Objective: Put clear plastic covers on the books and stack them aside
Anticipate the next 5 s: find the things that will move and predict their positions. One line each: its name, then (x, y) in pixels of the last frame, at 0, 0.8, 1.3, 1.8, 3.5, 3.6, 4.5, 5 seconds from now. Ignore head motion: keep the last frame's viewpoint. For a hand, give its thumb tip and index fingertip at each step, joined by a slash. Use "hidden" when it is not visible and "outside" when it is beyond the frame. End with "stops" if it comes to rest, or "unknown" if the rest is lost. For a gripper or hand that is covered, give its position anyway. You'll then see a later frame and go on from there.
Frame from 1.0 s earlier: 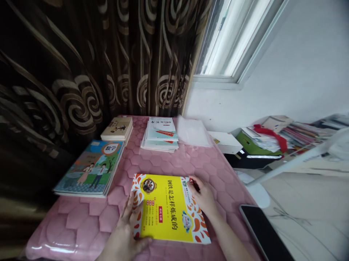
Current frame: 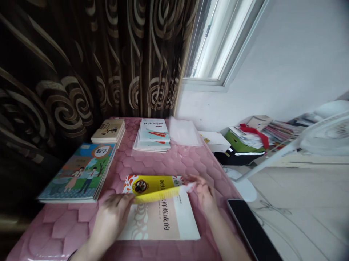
yellow paperback book: (159, 207) (157, 200) (156, 201) (156, 200) (156, 192) stops
clear plastic book cover: hidden hidden (154, 157) (154, 153) (155, 150) (156, 151) stops
left hand: (128, 200)/(133, 197) (134, 169)/(132, 175) (129, 153)/(129, 154) (136, 148)/(134, 151) (134, 158)/(132, 154) stops
right hand: (200, 181)/(188, 178) (147, 176)/(145, 164) (134, 188)/(134, 171) (134, 187)/(134, 169) (176, 159)/(187, 148) (176, 159)/(183, 152) (177, 161)/(185, 153) (179, 162)/(184, 154)

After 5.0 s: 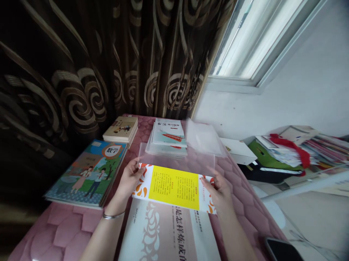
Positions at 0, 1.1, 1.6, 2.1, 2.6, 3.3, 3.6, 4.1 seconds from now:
right hand: (201, 177)/(205, 166) (201, 180)/(206, 167) (201, 180)/(205, 169) (199, 178)/(201, 171) (201, 176)/(201, 175) (203, 176)/(204, 181) (203, 177)/(203, 175) (204, 175)/(203, 178)

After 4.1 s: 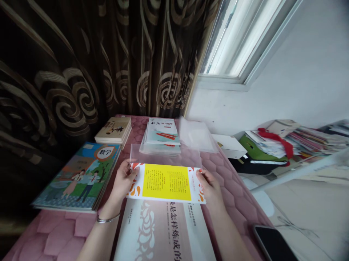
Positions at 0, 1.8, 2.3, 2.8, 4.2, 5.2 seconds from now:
yellow paperback book: (165, 210) (165, 204) (166, 204) (165, 202) stops

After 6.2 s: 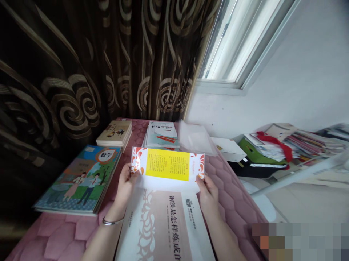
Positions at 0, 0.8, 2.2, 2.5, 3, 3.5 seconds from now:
right hand: (196, 177)/(193, 177) (196, 176)/(192, 177) (196, 176)/(194, 182) (195, 176)/(193, 180) (196, 176)/(193, 175) (192, 171)/(189, 172)

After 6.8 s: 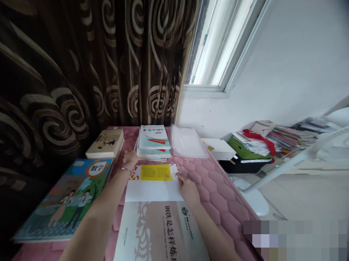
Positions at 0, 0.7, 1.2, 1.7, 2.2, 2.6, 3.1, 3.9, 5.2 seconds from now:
yellow paperback book: (158, 209) (157, 218) stops
left hand: (140, 151)/(137, 149) (161, 196)/(156, 183) (154, 188)/(151, 181) (151, 175)/(152, 167) (150, 175)/(151, 166) (139, 175)/(140, 165) (134, 186)/(134, 178) (132, 193)/(133, 187) (131, 193)/(132, 184)
right hand: (181, 180)/(176, 175) (179, 180)/(178, 174) (167, 193)/(170, 184) (166, 193)/(169, 183) (154, 173)/(157, 165) (169, 171)/(174, 164) (168, 172)/(175, 165) (131, 171)/(140, 169) (158, 182)/(156, 181)

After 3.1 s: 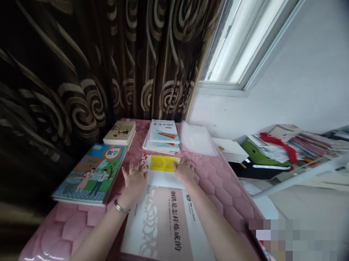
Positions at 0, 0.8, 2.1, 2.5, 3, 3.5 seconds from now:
left hand: (144, 171)/(144, 165) (142, 176)/(143, 172) (141, 176)/(142, 170) (171, 180)/(172, 170) (190, 181)/(186, 171) (190, 182)/(185, 172)
right hand: (176, 163)/(183, 157) (141, 158)/(149, 158) (166, 171)/(163, 169) (184, 177)/(180, 175) (188, 171)/(192, 171) unknown

